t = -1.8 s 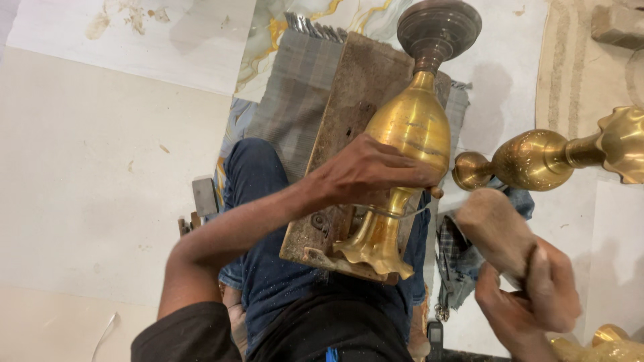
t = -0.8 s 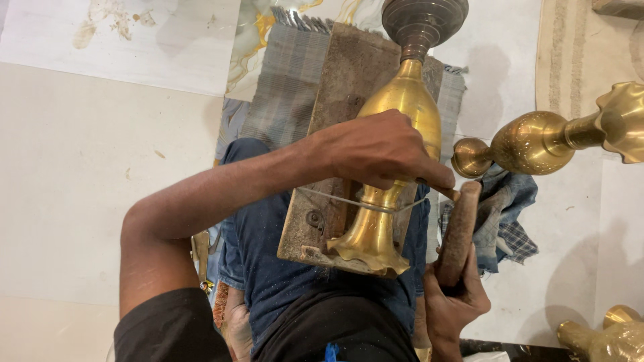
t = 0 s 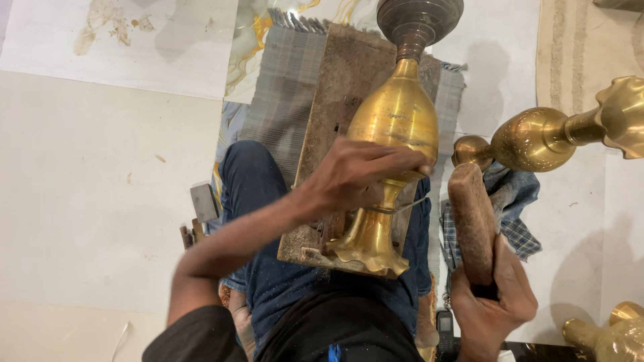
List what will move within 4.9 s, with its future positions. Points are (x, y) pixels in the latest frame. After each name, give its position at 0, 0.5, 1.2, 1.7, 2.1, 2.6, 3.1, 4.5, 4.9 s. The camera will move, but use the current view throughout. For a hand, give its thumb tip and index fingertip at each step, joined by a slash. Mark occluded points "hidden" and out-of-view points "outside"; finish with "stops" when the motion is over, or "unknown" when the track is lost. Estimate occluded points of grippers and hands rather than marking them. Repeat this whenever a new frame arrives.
wooden mallet stick: (474, 229) (491, 216) (557, 262) (473, 256) (479, 276) (465, 304) (439, 306) (491, 279) (470, 251)
small metal chisel: (419, 168) (397, 177) (420, 184) (435, 203) (318, 148) (322, 192) (334, 192) (449, 204) (441, 217)
left hand: (399, 165)/(426, 161) (376, 164)/(400, 163) (396, 172)/(423, 170) (408, 180)/(429, 192) (323, 158)/(320, 136) (331, 207)/(325, 185) (341, 210)/(340, 185) (421, 186)/(459, 198) (419, 192)/(448, 211)
right hand: (466, 263)/(500, 238) (493, 250)/(529, 220) (500, 273)/(528, 262) (449, 266)/(474, 255) (457, 293)/(454, 265) (442, 316)/(434, 263) (417, 315)/(408, 254) (424, 271)/(443, 258) (421, 247)/(431, 250)

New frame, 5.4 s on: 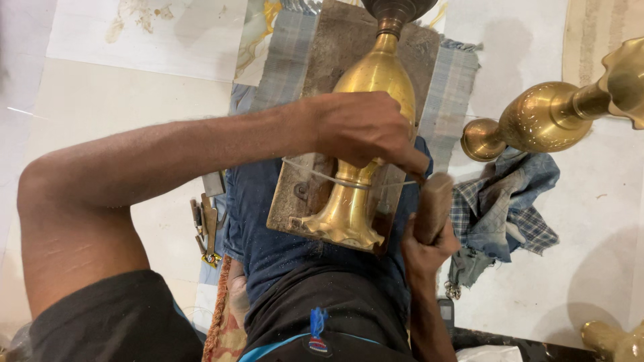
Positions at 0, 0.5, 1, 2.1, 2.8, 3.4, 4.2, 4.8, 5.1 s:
wooden mallet stick: (433, 209) (443, 229) (459, 245) (470, 180) (458, 153) (451, 190) (440, 236) (460, 233) (463, 247)
small metal chisel: (415, 176) (410, 178) (407, 182) (391, 154) (330, 105) (408, 158) (404, 184) (404, 171) (403, 173)
left hand: (395, 147)/(416, 164) (404, 162)/(419, 174) (398, 163)/(409, 174) (368, 145)/(390, 144) (338, 108)/(342, 97) (380, 138)/(415, 148) (393, 160)/(403, 171) (391, 150)/(409, 166) (395, 152)/(402, 164)
right hand: (411, 217)/(421, 211) (404, 221)/(411, 224) (413, 210)/(417, 216) (477, 212)/(495, 193) (417, 190)/(426, 184) (412, 212)/(422, 208) (427, 210)/(427, 219) (414, 221)/(421, 224) (425, 213)/(446, 220)

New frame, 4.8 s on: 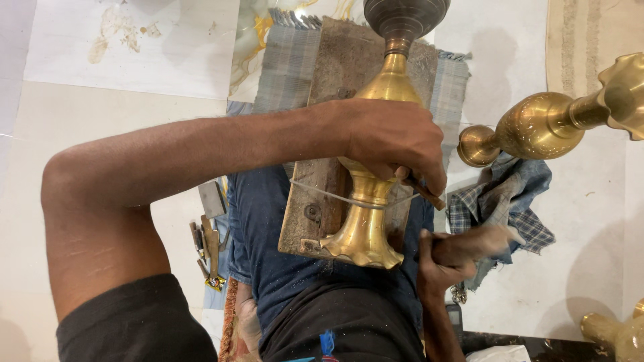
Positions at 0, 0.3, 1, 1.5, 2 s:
wooden mallet stick: (473, 244) (477, 258) (489, 219) (505, 179) (434, 159)
small metal chisel: (425, 193) (423, 194) (427, 181) (414, 158) hidden
left hand: (410, 172)/(430, 188) (413, 174)/(422, 186) (411, 164)/(438, 172) (382, 154)/(413, 145) (363, 172)/(371, 165)
right hand: (426, 234)/(433, 237) (437, 226)/(458, 233) (461, 228)/(477, 223) (502, 200)/(515, 194) (512, 195)/(518, 162)

